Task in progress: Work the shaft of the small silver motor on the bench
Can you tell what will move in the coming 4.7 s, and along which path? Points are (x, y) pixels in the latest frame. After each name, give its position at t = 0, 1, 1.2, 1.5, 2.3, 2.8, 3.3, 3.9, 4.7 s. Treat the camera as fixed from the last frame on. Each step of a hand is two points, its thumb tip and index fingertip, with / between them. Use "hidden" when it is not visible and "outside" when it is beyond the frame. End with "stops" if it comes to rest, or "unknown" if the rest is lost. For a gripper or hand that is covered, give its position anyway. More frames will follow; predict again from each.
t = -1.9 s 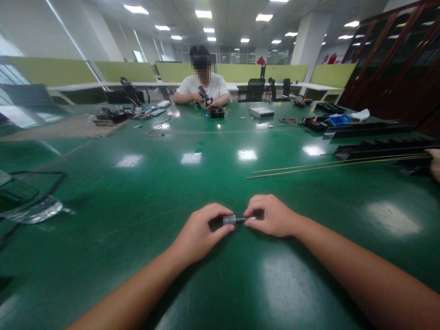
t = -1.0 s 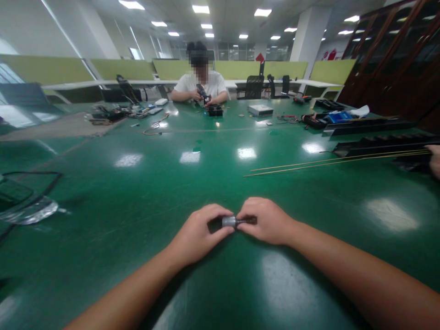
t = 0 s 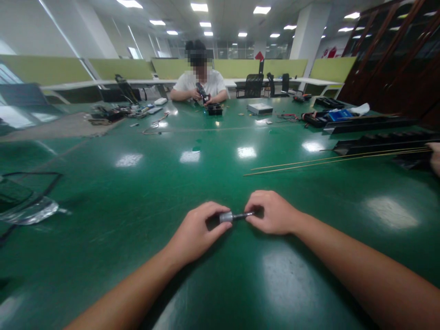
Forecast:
right hand: (250, 219)/(246, 217) (258, 217)/(257, 214) (249, 220)/(249, 217) (238, 225)/(236, 223) (239, 226)/(237, 224) (240, 227)/(239, 224) (249, 221)/(247, 219) (261, 210)/(261, 207) (237, 226)/(235, 223)

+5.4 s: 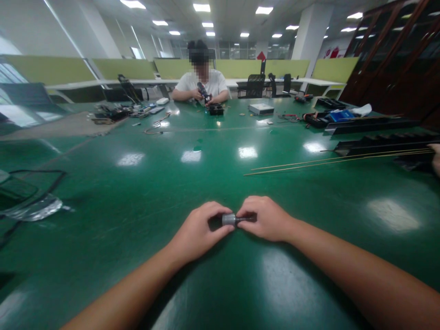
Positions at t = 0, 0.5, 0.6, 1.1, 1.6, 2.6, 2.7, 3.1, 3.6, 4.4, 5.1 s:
right hand: (239, 225)/(237, 222) (241, 224)/(237, 222) (240, 224)/(238, 222) (245, 223)/(242, 220) (249, 221)/(246, 219) (258, 216)/(256, 216) (257, 217)/(254, 217) (238, 225)/(236, 224) (238, 226)/(237, 223) (241, 226)/(238, 223) (245, 225)/(244, 222)

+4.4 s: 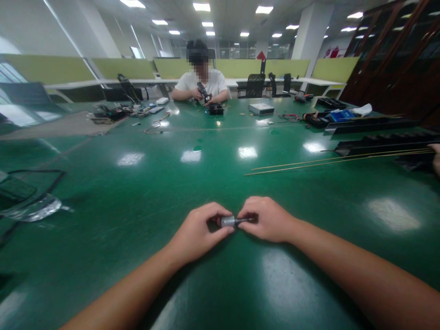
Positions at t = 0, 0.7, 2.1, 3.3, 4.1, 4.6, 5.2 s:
right hand: (242, 226)/(239, 223) (246, 224)/(245, 222) (253, 222)/(252, 221) (239, 229)/(238, 226) (240, 226)/(238, 223) (242, 227)/(240, 224) (246, 225)/(242, 223)

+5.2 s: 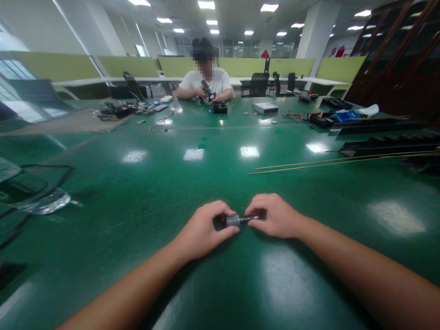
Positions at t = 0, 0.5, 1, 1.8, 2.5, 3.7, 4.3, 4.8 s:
right hand: (251, 224)/(246, 221) (255, 221)/(252, 218) (259, 219)/(256, 215) (244, 226)/(241, 222) (245, 225)/(241, 221) (250, 224)/(244, 220) (255, 218)/(249, 216) (263, 210)/(258, 208)

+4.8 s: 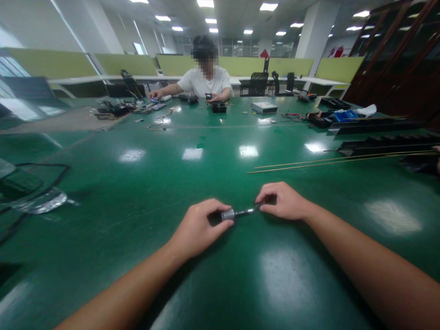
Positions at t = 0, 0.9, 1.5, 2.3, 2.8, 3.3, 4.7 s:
right hand: (262, 209)/(257, 207) (242, 222)/(239, 220) (243, 222)/(239, 219) (243, 223)/(240, 220) (246, 223)/(242, 219) (250, 223)/(247, 220) (264, 219)/(259, 215)

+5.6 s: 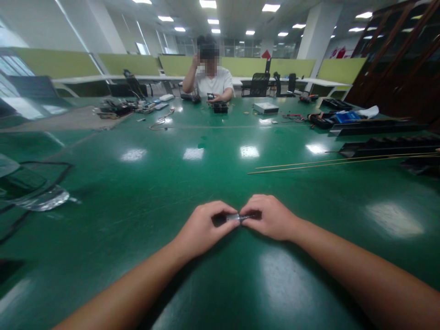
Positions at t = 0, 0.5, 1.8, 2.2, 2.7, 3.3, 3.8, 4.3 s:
right hand: (243, 223)/(240, 220) (243, 224)/(240, 221) (251, 224)/(247, 222) (253, 223)/(250, 223) (256, 223)/(255, 222) (264, 220)/(263, 217) (244, 224)/(240, 222) (243, 225)/(240, 222)

